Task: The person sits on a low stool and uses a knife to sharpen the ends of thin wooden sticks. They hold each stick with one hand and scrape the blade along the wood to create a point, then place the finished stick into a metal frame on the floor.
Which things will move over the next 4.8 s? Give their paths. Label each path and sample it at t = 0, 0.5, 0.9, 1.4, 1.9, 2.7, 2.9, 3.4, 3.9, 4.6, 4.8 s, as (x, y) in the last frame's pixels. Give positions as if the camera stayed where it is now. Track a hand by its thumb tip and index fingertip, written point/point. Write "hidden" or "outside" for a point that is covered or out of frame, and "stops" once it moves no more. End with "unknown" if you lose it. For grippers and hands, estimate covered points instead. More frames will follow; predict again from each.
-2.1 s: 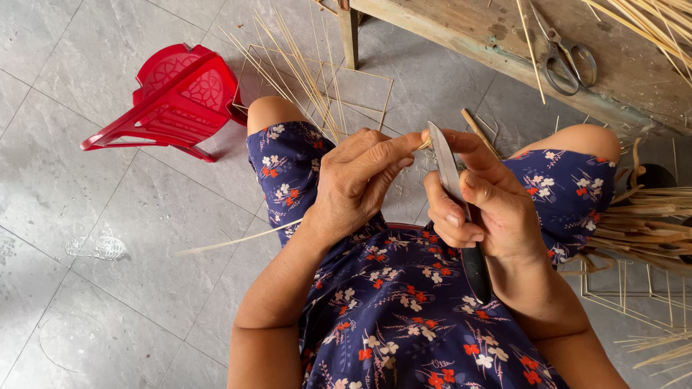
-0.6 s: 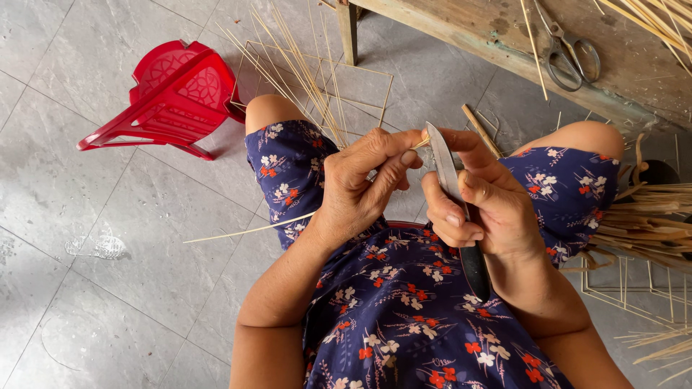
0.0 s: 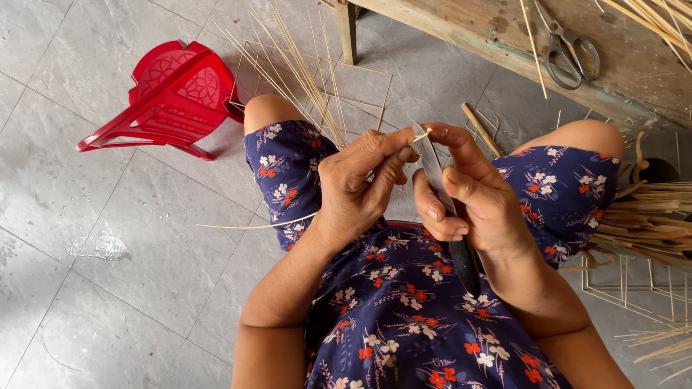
black-handled knife: (449, 210) (445, 200) (456, 191) (459, 192) (443, 196) (434, 170) (438, 169) (439, 159) (443, 150) (435, 163) (452, 152)
long thin wooden stick: (314, 215) (304, 215) (357, 157) (362, 153) (363, 155) (429, 112) (421, 101) (434, 108) (437, 116) (424, 138) (430, 143)
left hand: (409, 150)/(414, 129) (399, 140)/(405, 118) (388, 144)/(400, 123) (397, 139)/(407, 117) (399, 131)/(406, 108) (352, 155)/(388, 183) (368, 167)/(386, 194) (378, 190)/(390, 221) (371, 184)/(394, 187) (399, 169)/(408, 196) (394, 189)/(401, 215)
right hand: (454, 171)/(427, 130) (447, 156)/(417, 119) (463, 152)/(432, 108) (466, 147)/(420, 109) (444, 150)/(411, 107) (422, 178)/(403, 162) (406, 177)/(404, 140) (424, 166)/(420, 119) (428, 157)/(427, 118) (427, 166)/(420, 133) (446, 152)/(443, 117)

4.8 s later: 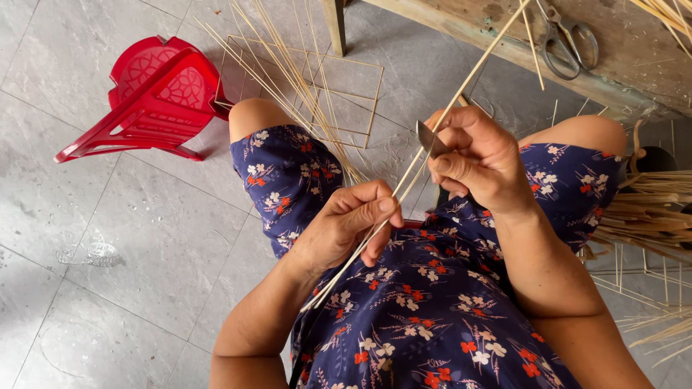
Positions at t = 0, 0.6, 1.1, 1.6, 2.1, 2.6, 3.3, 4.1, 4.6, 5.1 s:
black-handled knife: (447, 158) (432, 159) (448, 144) (455, 137) (437, 147) (483, 125) (494, 134) (430, 125) (440, 178) (463, 118)
long thin wooden stick: (423, 149) (408, 158) (404, 176) (406, 167) (403, 169) (399, 185) (339, 182) (365, 116) (353, 115) (354, 124)
thin split wooden strip: hidden hidden hidden hidden hidden hidden hidden (399, 98) (370, 106) (386, 107)
left hand: (386, 199)/(393, 224) (398, 161)/(410, 185) (385, 194)/(391, 218) (377, 193)/(398, 213) (404, 146)/(412, 168) (377, 207)/(381, 226) (336, 188)/(344, 201) (379, 113)/(380, 118) (363, 106)/(368, 112) (368, 115)/(375, 120)
right hand: (440, 157)/(436, 120) (419, 164)/(415, 131) (438, 144)/(434, 115) (444, 126)/(443, 101) (427, 145)/(424, 122) (472, 96)/(467, 85) (490, 89)/(477, 75) (402, 92)/(403, 100) (433, 129)/(410, 128) (445, 85)/(434, 59)

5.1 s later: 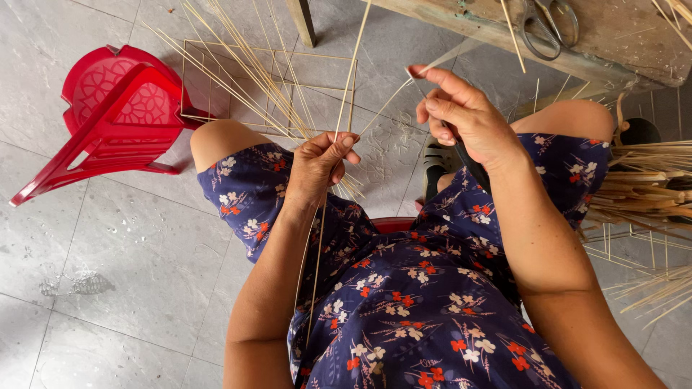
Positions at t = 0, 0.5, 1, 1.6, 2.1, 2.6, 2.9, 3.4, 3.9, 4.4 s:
black-handled knife: (452, 135) (426, 98) (428, 122) (523, 24) outside outside outside outside outside (412, 75)
long thin wooden stick: (334, 146) (345, 135) (325, 128) (370, 79) (323, 17) (333, 32) (361, 47) outside outside (370, 67)
thin split wooden strip: (368, 126) (373, 122) (348, 114) (452, 23) outside hidden hidden hidden hidden hidden
left hand: (349, 137)/(356, 139) (363, 138)/(362, 147) (341, 120)/(348, 128) (389, 77)/(392, 84) (323, 17)/(343, 25) (339, 39)/(341, 27) (368, 48)/(372, 40) (333, 75)/(338, 73) (311, 51)/(305, 37) (359, 19)/outside
right hand: (430, 101)/(415, 71) (412, 88)/(412, 58) (411, 89)/(406, 87) outside outside outside outside outside outside (373, 77)/(371, 74)

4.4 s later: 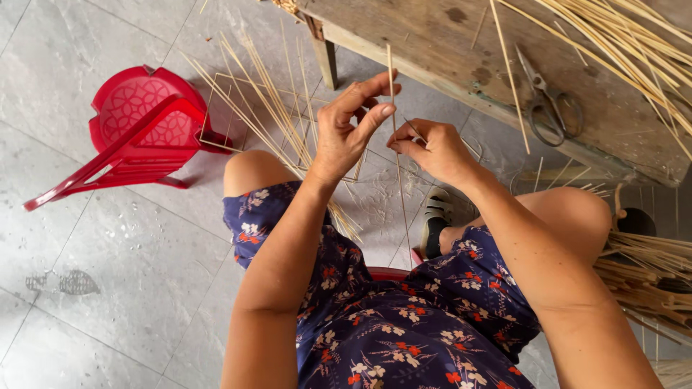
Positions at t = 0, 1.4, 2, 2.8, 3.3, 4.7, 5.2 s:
black-handled knife: (432, 149) (434, 153) (432, 150) (434, 151) (436, 152) (427, 157) (423, 163)
long thin wooden stick: (396, 140) (398, 147) (398, 117) (397, 124) (393, 114) (379, 97) (374, 90)
left hand: (393, 105)/(389, 74) (404, 115)/(400, 86) (401, 105)/(399, 79) (403, 107)/(394, 89) (399, 108)/(399, 95) (393, 88)/(383, 55) (363, 9)/(361, 10)
right hand: (396, 145)/(395, 142) (432, 111)/(411, 87) (427, 111)/(411, 86) (425, 104)/(409, 83) (421, 106)/(406, 86) (396, 112)/(381, 98) (389, 120)/(375, 110)

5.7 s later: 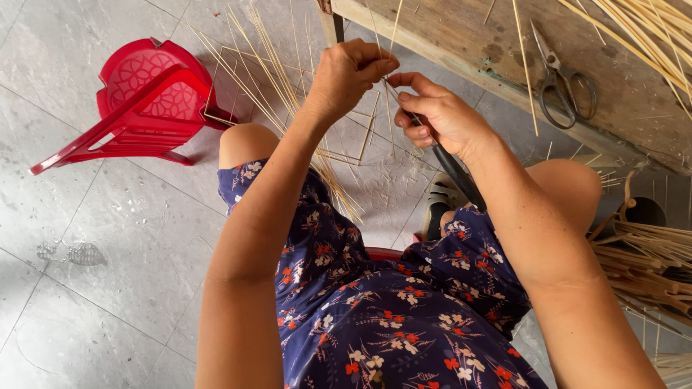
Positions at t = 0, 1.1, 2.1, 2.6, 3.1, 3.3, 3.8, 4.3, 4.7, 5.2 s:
black-handled knife: (432, 143) (439, 145) (538, 62) (537, 58) (468, 126) (473, 126) (470, 124) (490, 114) (485, 113) (548, 89)
long thin wooden stick: (385, 73) (334, 6) (324, 23) (364, 51) (419, 79) (431, 83) (437, 81) (434, 91) (435, 87) (443, 96)
thin split wooden strip: hidden hidden (515, 57) (508, 48) (538, 24) stops
left hand: (392, 62)/(392, 57) outside (369, 74)/(359, 39) (383, 104)/(385, 74) (408, 125)/(419, 105) (409, 129)/(422, 113) (419, 107)/(426, 102) (402, 124)/(408, 116) (410, 114)/(417, 110) (391, 135)/(397, 130)
right hand: (402, 96)/(387, 83) (408, 93)/(399, 96) (510, 45)/(506, 51) (513, 25)/(517, 32) (443, 107)/(423, 77) (444, 106)/(430, 71) (438, 112)/(432, 79) (462, 92)/(461, 62) (457, 94)/(456, 63) (529, 62)/(541, 27)

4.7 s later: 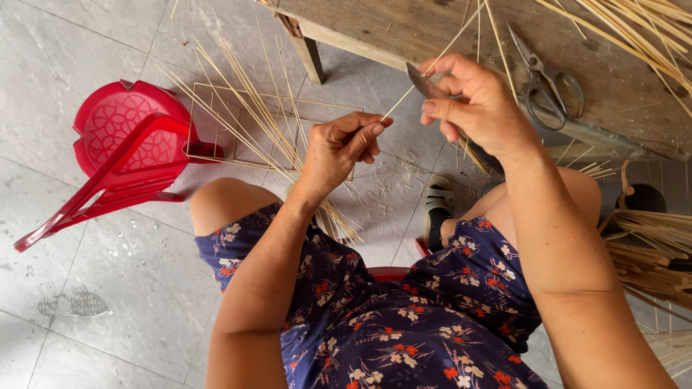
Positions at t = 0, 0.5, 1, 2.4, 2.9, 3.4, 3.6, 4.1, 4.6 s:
black-handled knife: (454, 119) (513, 89) (570, 74) (438, 124) (468, 107) (556, 75) (567, 72) (467, 120) (435, 139)
long thin wooden stick: (402, 98) (411, 106) (412, 113) (394, 89) (397, 106) (395, 112) (387, 117) (365, 92) (391, 97)
left hand: (381, 128)/(388, 122) (365, 150)/(371, 144) (350, 160)/(356, 154) (389, 113)/(398, 107) (374, 141)/(384, 137) (346, 158)/(355, 154) (341, 160)/(349, 157) (362, 108)/(371, 105) (383, 115)/(392, 115)
right hand: (425, 103)/(420, 73) (491, 65)/(498, 29) (553, 39)/(567, 6) (407, 114)/(391, 81) (444, 84)/(434, 56) (546, 30)/outside (578, 14)/(579, 16) (450, 86)/(442, 45) (404, 124)/(393, 96)

